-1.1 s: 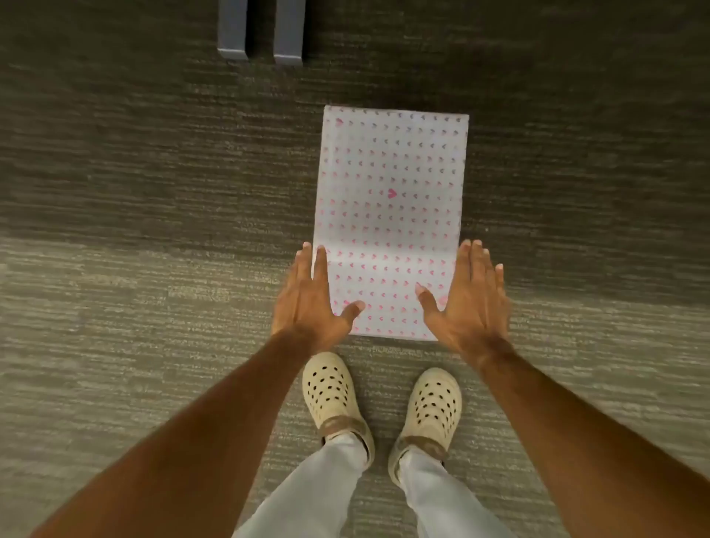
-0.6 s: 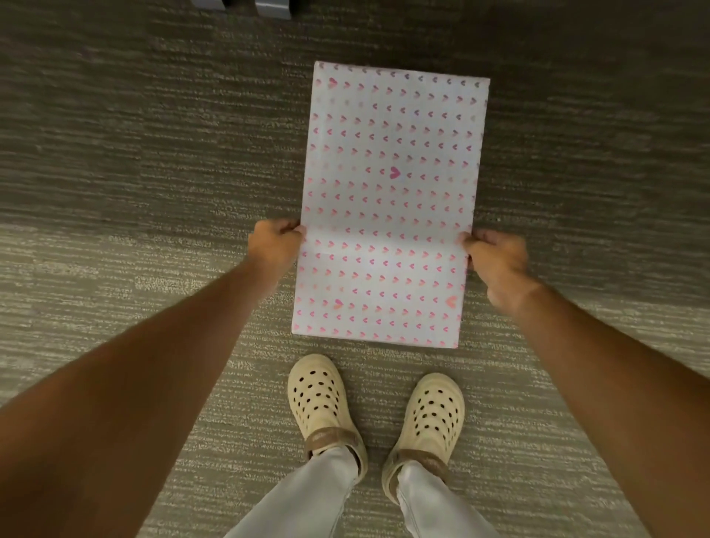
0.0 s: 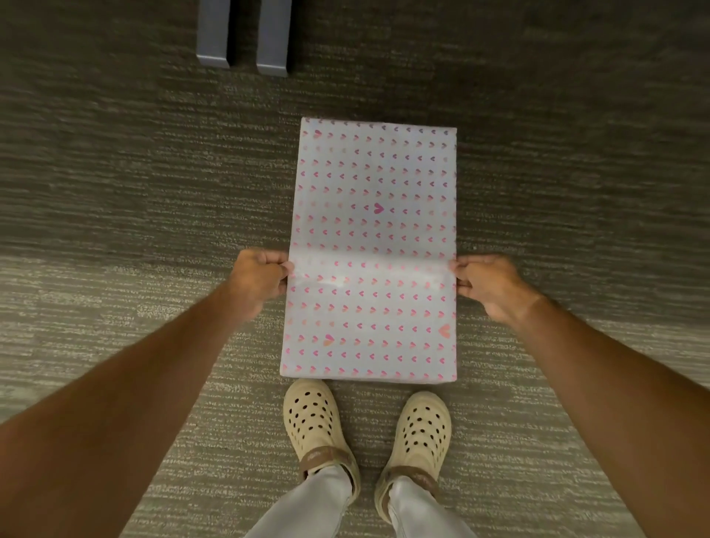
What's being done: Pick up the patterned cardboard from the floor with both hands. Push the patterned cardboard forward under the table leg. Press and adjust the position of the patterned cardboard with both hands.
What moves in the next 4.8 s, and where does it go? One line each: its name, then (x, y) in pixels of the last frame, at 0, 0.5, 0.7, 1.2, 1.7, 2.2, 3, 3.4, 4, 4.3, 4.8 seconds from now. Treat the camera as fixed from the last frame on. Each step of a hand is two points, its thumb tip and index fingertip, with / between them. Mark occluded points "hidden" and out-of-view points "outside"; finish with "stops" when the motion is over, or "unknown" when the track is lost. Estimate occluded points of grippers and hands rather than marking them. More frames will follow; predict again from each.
white cardboard box with pink hearts: (374, 251) (381, 171) (391, 122) (408, 44) outside outside outside outside outside stops
left hand: (287, 268)/(294, 264) (271, 191)/(285, 186) (281, 145)/(297, 143) (310, 53)/(316, 59) outside outside outside outside outside outside outside
right hand: (448, 268)/(445, 265) (485, 181)/(477, 182) (493, 126)/(481, 132) (498, 42)/(493, 48) outside outside outside outside outside outside outside

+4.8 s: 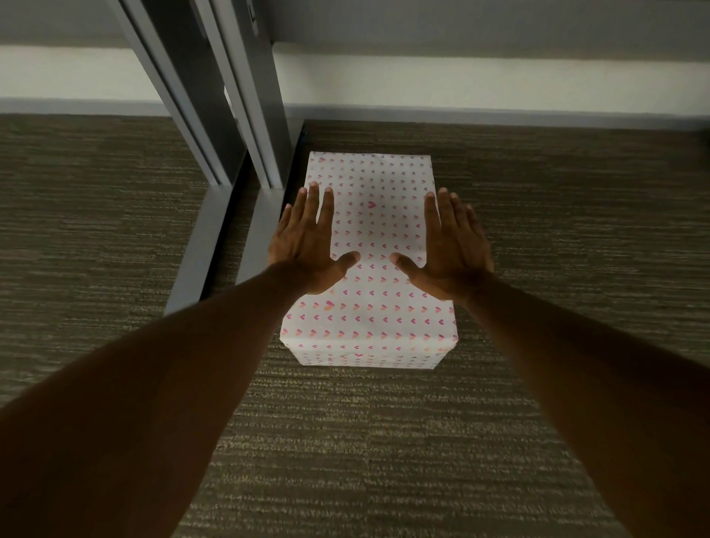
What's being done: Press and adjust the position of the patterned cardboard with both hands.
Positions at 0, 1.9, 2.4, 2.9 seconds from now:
white cardboard box with pink hearts: (369, 246) (334, 223) (329, 226) (323, 230)
left hand: (358, 248)/(326, 185) (256, 226)/(258, 222) unknown

